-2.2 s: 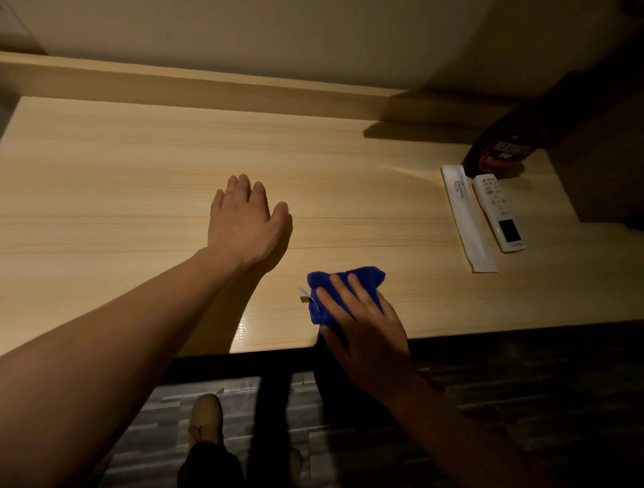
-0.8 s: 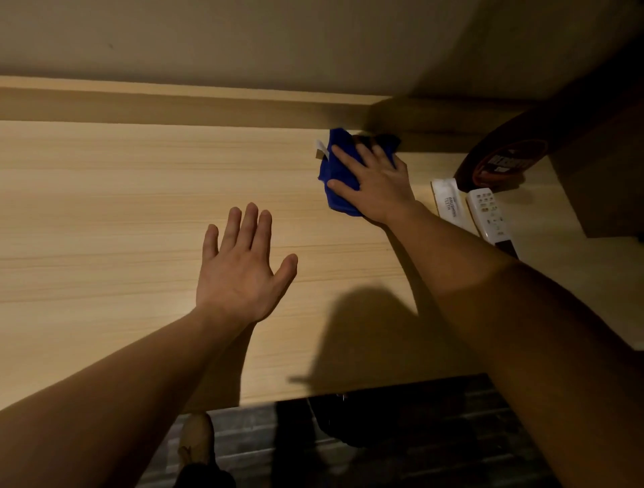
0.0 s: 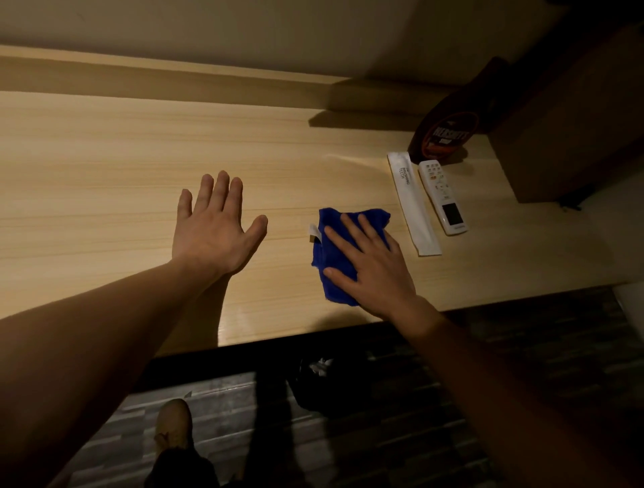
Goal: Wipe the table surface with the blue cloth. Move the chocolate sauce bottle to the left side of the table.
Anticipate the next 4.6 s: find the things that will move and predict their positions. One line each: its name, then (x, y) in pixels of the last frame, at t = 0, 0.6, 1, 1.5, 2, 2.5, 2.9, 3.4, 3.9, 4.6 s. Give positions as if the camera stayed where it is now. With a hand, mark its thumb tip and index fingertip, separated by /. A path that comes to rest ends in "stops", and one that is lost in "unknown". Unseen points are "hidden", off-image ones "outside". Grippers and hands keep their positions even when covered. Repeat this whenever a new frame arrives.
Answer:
blue cloth: (348, 252) (357, 302) (212, 268) (7, 187) outside (8, 153) (21, 156) outside outside outside
left hand: (262, 212)/(233, 175) (263, 237)/(251, 238) (169, 254)/(211, 246) outside outside outside outside outside (101, 144)/(70, 88) (389, 160)/(349, 123)
right hand: (328, 267)/(332, 225) (353, 304)/(344, 287) (150, 310)/(161, 222) outside outside outside/(19, 94) outside/(6, 102) outside/(19, 64) (189, 158)/(229, 102) (458, 139)/(486, 118)

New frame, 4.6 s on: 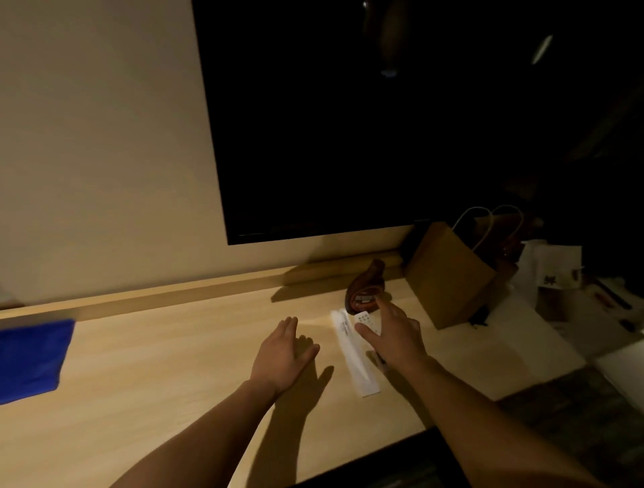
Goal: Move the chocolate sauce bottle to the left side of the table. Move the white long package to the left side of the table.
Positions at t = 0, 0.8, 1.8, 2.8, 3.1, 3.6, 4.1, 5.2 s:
Hershey's chocolate sauce bottle: (365, 290) (369, 283) (327, 290) (99, 303) (89, 303) (89, 301) stops
left hand: (316, 341)/(293, 314) (364, 296)/(356, 289) (319, 301)/(310, 288) (84, 317)/(84, 306) (74, 315)/(76, 305) (71, 313)/(74, 302) (66, 330)/(38, 318) (266, 385)/(237, 362)
right hand: (354, 322)/(376, 298) (383, 288)/(382, 269) (339, 287)/(334, 269) (87, 299)/(95, 280) (80, 297)/(86, 281) (74, 296)/(83, 278) (107, 299)/(123, 274) (346, 341)/(359, 337)

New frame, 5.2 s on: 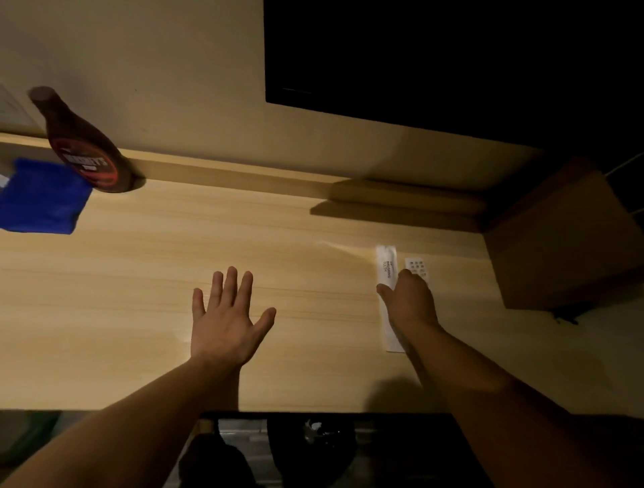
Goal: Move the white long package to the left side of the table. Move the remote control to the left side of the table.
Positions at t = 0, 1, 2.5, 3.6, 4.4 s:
long white package: (389, 298) (308, 269) (101, 239) (83, 246) (76, 245)
left hand: (271, 306)/(244, 270) (173, 285)/(148, 255) (119, 295)/(46, 288) (59, 311)/outside (56, 311)/outside
right hand: (378, 285)/(396, 286) (310, 259)/(311, 258) (103, 231)/(114, 229) (88, 229)/(103, 229) (147, 232)/(170, 238)

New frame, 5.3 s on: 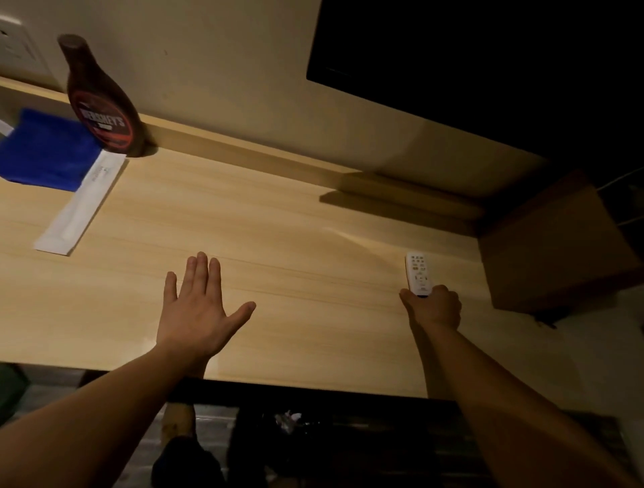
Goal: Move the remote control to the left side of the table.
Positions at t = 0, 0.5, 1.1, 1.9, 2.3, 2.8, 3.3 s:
white remote control: (421, 285) (370, 269) (159, 194) (107, 180) (115, 177) (90, 170) (81, 169)
left hand: (251, 298)/(209, 257) (255, 300)/(214, 259) (89, 275)/(6, 264) (88, 277)/(1, 266) (88, 273)/(2, 263) stops
right hand: (400, 291)/(430, 296) (371, 289)/(378, 263) (195, 221)/(191, 191) (160, 186)/(183, 206) (136, 187)/(156, 200) (135, 186)/(143, 188) (122, 186)/(135, 191)

